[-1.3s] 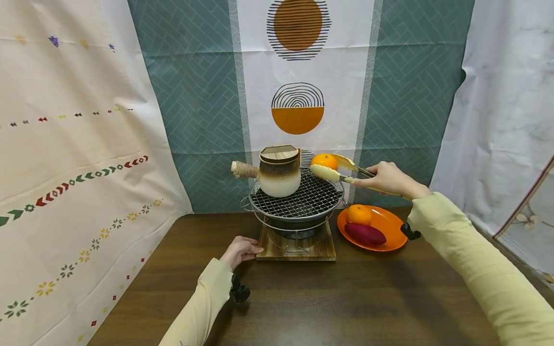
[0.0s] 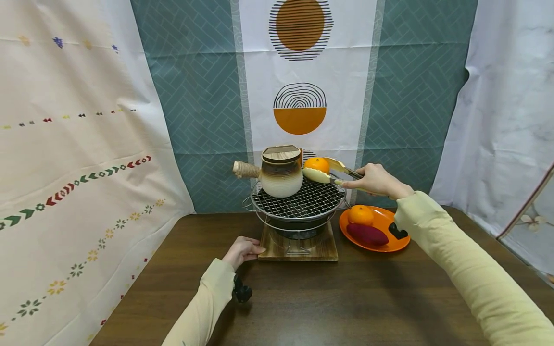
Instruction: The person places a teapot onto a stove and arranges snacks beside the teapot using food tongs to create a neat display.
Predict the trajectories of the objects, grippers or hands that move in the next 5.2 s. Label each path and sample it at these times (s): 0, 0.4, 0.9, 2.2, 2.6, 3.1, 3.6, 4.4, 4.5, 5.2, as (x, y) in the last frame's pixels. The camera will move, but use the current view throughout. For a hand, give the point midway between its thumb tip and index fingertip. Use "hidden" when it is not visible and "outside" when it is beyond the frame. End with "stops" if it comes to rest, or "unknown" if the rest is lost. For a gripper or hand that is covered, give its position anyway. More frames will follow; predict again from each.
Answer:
yellow-tipped food tongs: (345, 177) (343, 178) (344, 178) (361, 174) (377, 172) (394, 181) (408, 194) (401, 208) (400, 209) (394, 218)
right hand: (347, 188) (345, 188) (346, 188) (363, 183) (382, 184) (399, 194) (413, 206) (410, 220) (409, 221) (403, 228)

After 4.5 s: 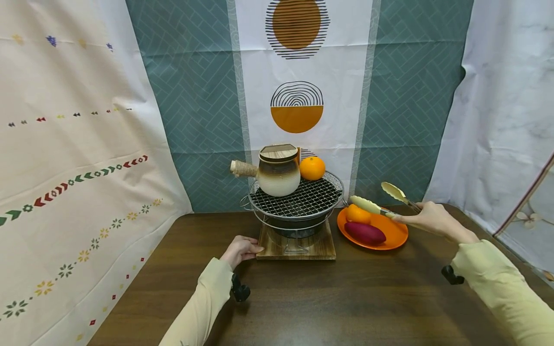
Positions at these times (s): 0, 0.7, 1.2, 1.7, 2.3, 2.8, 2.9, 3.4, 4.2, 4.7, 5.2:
yellow-tipped food tongs: (397, 208) (392, 216) (387, 218) (383, 218) (382, 219) (381, 219) (381, 219) (386, 217) (393, 207) (396, 200) (398, 193)
orange: (358, 213) (358, 213) (358, 213) (358, 213) (358, 213) (360, 213) (360, 213) (362, 209) (368, 199) (368, 189) (367, 181)
right hand: (406, 220) (400, 226) (391, 229) (389, 229) (387, 229) (385, 229) (385, 229) (389, 226) (398, 220) (397, 210) (402, 206)

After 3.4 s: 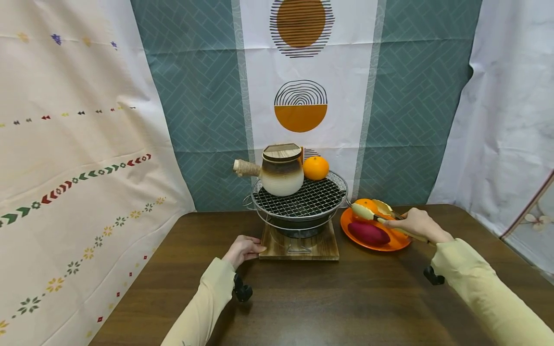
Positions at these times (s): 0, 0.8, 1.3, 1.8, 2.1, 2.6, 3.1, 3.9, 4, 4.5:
yellow-tipped food tongs: (390, 218) (398, 208) (401, 201) (404, 193) (403, 191) (400, 189) (396, 187) (384, 186) (382, 185) (377, 186)
orange: (366, 210) (372, 199) (372, 189) (372, 181) (371, 179) (366, 175) (359, 170) (346, 172) (345, 172) (339, 176)
right hand: (393, 227) (403, 221) (402, 211) (407, 207) (407, 205) (404, 202) (397, 196) (385, 190) (384, 190) (379, 192)

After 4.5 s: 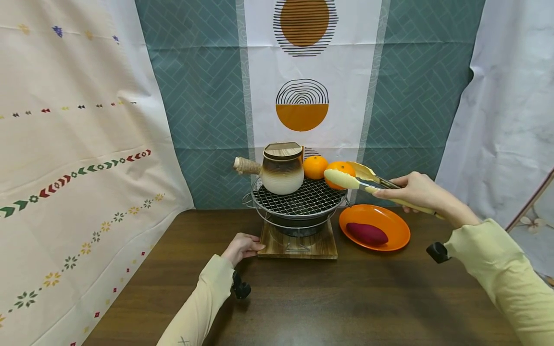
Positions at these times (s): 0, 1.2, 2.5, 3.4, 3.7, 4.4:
yellow-tipped food tongs: (377, 186) (371, 188) (375, 182) (391, 173) (399, 174) (412, 179)
right hand: (379, 192) (373, 194) (376, 188) (392, 180) (401, 183) (416, 194)

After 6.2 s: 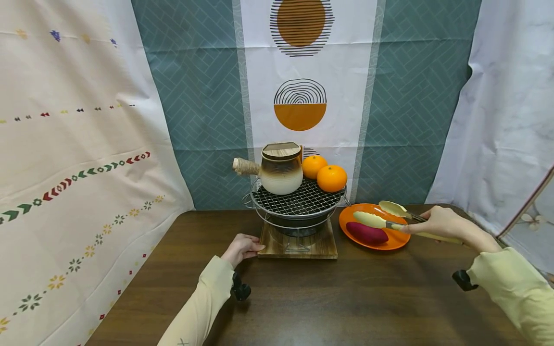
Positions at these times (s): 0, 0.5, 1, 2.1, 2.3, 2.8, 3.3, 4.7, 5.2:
yellow-tipped food tongs: (404, 222) (402, 231) (400, 234) (400, 237) (399, 237) (399, 236) (401, 232) (412, 217) (412, 206)
purple sweet potato: (367, 233) (367, 233) (367, 233) (366, 231) (366, 230) (367, 229) (367, 223) (377, 202) (378, 189)
right hand: (411, 233) (405, 241) (404, 243) (400, 244) (399, 245) (398, 244) (401, 240) (410, 225) (412, 214)

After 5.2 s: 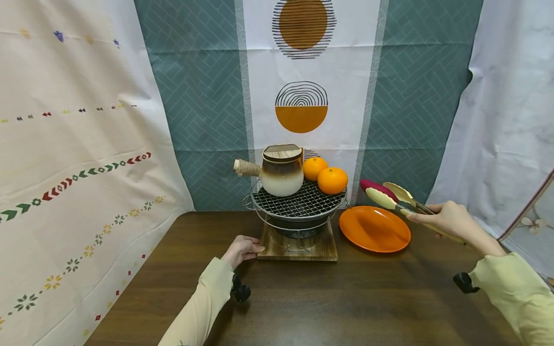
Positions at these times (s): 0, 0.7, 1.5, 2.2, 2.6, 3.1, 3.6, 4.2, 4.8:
yellow-tipped food tongs: (413, 209) (416, 195) (412, 188) (409, 183) (407, 182) (401, 181) (393, 181) (383, 184) (370, 194)
purple sweet potato: (379, 191) (382, 175) (378, 168) (371, 160) (367, 158) (359, 156) (348, 157) (335, 158) (321, 172)
right hand: (413, 217) (419, 207) (413, 197) (409, 194) (406, 191) (400, 189) (391, 188) (381, 190) (371, 195)

